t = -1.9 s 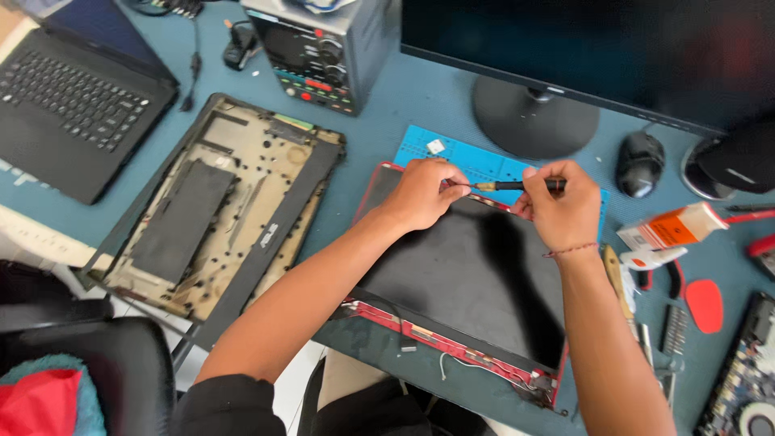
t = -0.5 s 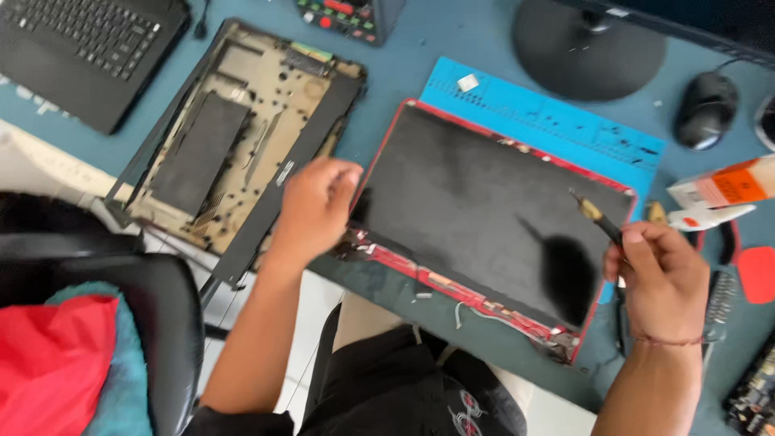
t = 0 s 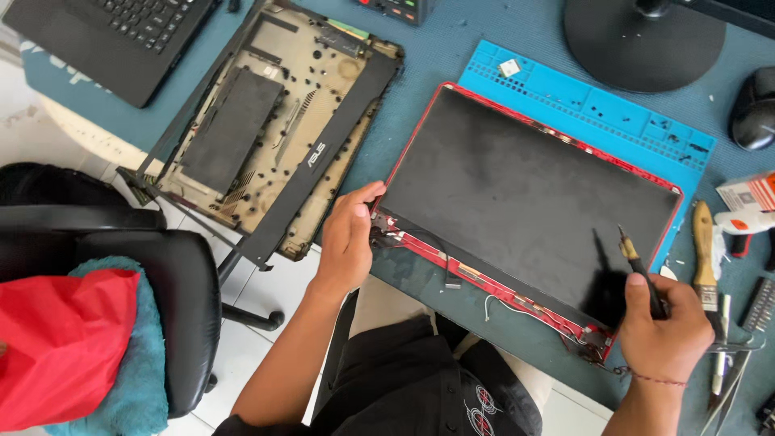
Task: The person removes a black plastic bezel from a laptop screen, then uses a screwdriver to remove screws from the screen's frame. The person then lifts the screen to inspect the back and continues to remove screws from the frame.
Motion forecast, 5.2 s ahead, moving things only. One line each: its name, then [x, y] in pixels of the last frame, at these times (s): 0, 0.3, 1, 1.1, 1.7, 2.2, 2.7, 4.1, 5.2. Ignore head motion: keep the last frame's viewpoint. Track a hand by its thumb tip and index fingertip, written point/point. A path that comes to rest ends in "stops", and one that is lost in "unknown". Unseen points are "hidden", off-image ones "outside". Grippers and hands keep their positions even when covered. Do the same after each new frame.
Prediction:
left hand: [360, 207]/[380, 186] [356, 205]/[382, 186] [321, 221]/[368, 201] [322, 223]/[363, 200] [376, 180]/[395, 174] [423, 101]/[453, 89] [426, 92]/[449, 89] [441, 85]/[457, 85] [473, 86]/[451, 92]

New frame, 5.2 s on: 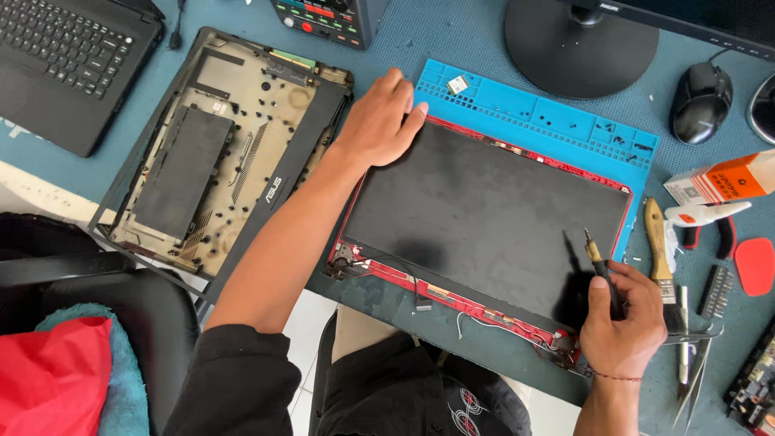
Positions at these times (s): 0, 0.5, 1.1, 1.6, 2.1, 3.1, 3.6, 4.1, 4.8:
black and red screwdriver: [603, 274] [606, 269] [644, 246] [626, 210] [608, 201] [616, 344] [611, 351] [607, 348] [618, 345]
left hand: [423, 106]/[403, 112] [409, 115]/[396, 117] [387, 165]/[382, 143] [482, 169]/[479, 145] [493, 178]/[493, 146] [545, 361]/[545, 348] [563, 354]/[573, 353] [563, 355]/[570, 352] [565, 353]/[577, 349]
right hand: [602, 279]/[608, 280] [605, 273]/[611, 272] [621, 234]/[639, 262] [604, 202]/[616, 193] [582, 196]/[585, 176] [597, 334]/[616, 324] [592, 338]/[611, 339] [593, 336]/[608, 339] [609, 331]/[610, 328]

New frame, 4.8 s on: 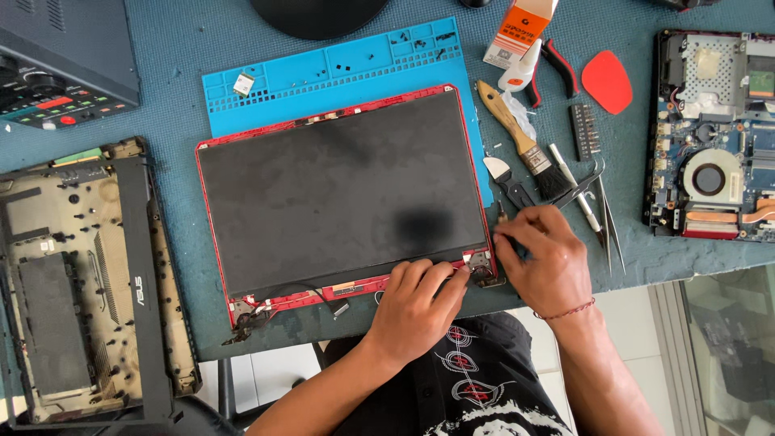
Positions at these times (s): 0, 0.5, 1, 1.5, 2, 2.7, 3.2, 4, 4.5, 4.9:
left hand: [461, 282]/[466, 273] [460, 281]/[464, 270] [462, 285]/[465, 270] [460, 284]/[463, 272] [458, 281]/[460, 273] [459, 283]/[457, 273] [460, 285]/[460, 272] [458, 285]/[460, 272] [455, 291]/[451, 274] [224, 220]/[194, 211]
right hand: [500, 232]/[498, 230] [498, 246]/[493, 236] [488, 243]/[480, 205] [480, 234]/[457, 121] [442, 144]/[444, 91] [427, 142]/[444, 91] [427, 144]/[449, 90] [433, 135]/[443, 92] [435, 136]/[448, 95] [441, 139]/[473, 103]

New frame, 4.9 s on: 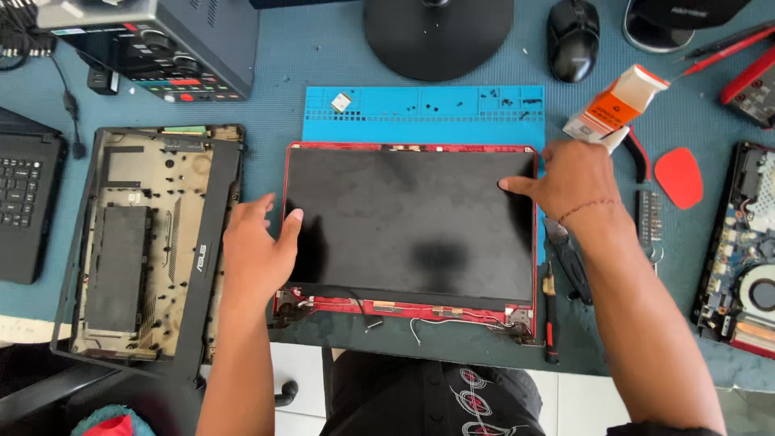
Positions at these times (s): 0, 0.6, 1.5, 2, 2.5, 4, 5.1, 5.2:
laptop screen in red lid: [409, 234] [398, 224] [400, 239] [400, 244] [402, 250] [383, 202] [395, 228] [396, 228]
left hand: [299, 215]/[274, 201] [257, 202]/[266, 191] [223, 231]/[231, 232] [216, 241]/[227, 238] [210, 243]/[220, 238] [216, 204]/[226, 206] [292, 210]/[268, 201] [294, 209]/[268, 200]
right hand: [508, 190]/[546, 165] [519, 164]/[554, 148] [610, 182]/[578, 163] [620, 187]/[608, 173] [632, 205]/[627, 189] [550, 188]/[555, 149] [526, 222]/[521, 197] [513, 224]/[521, 202]

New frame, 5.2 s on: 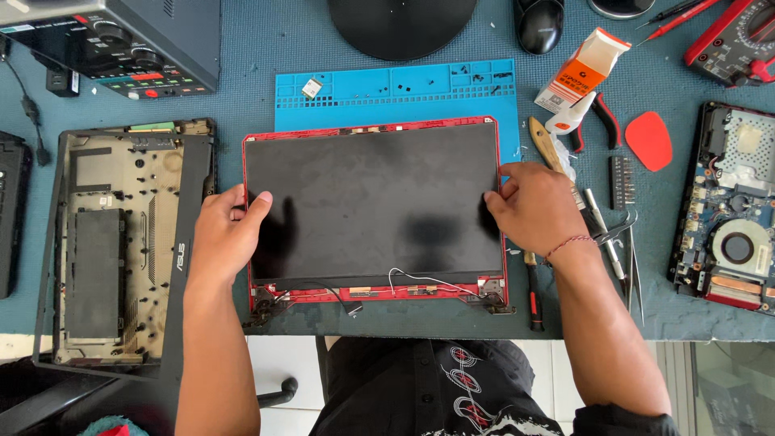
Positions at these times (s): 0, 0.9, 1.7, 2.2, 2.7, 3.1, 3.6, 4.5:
left hand: [269, 199]/[243, 192] [287, 209]/[249, 193] [381, 284]/[375, 260] [463, 352]/[453, 353] [447, 322]/[446, 334] [455, 317]/[446, 328] [499, 324]/[488, 298] [503, 314]/[484, 305]
right hand: [490, 198]/[497, 175] [480, 202]/[500, 173] [472, 267]/[476, 238] [508, 275]/[508, 261] [515, 296]/[498, 292] [508, 321]/[496, 310] [515, 317]/[503, 307] [530, 288]/[525, 280]

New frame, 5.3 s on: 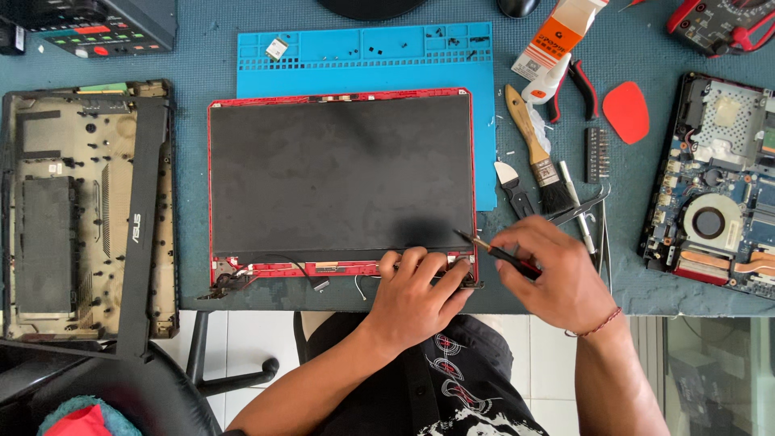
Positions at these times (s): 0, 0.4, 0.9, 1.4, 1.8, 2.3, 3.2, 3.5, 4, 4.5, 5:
black and red screwdriver: [505, 257] [526, 244] [524, 225] [493, 243] [489, 249] [480, 259] [473, 262] [482, 255] [475, 261] [465, 266] [463, 272]
right hand: [502, 262]/[494, 246] [516, 252]/[530, 227] [514, 232]/[550, 191] [486, 248]/[503, 210] [478, 253]/[490, 220] [471, 262]/[485, 236] [472, 263]/[464, 238] [479, 258]/[480, 233] [471, 258]/[471, 240] [472, 264]/[469, 260] [474, 278]/[468, 285]

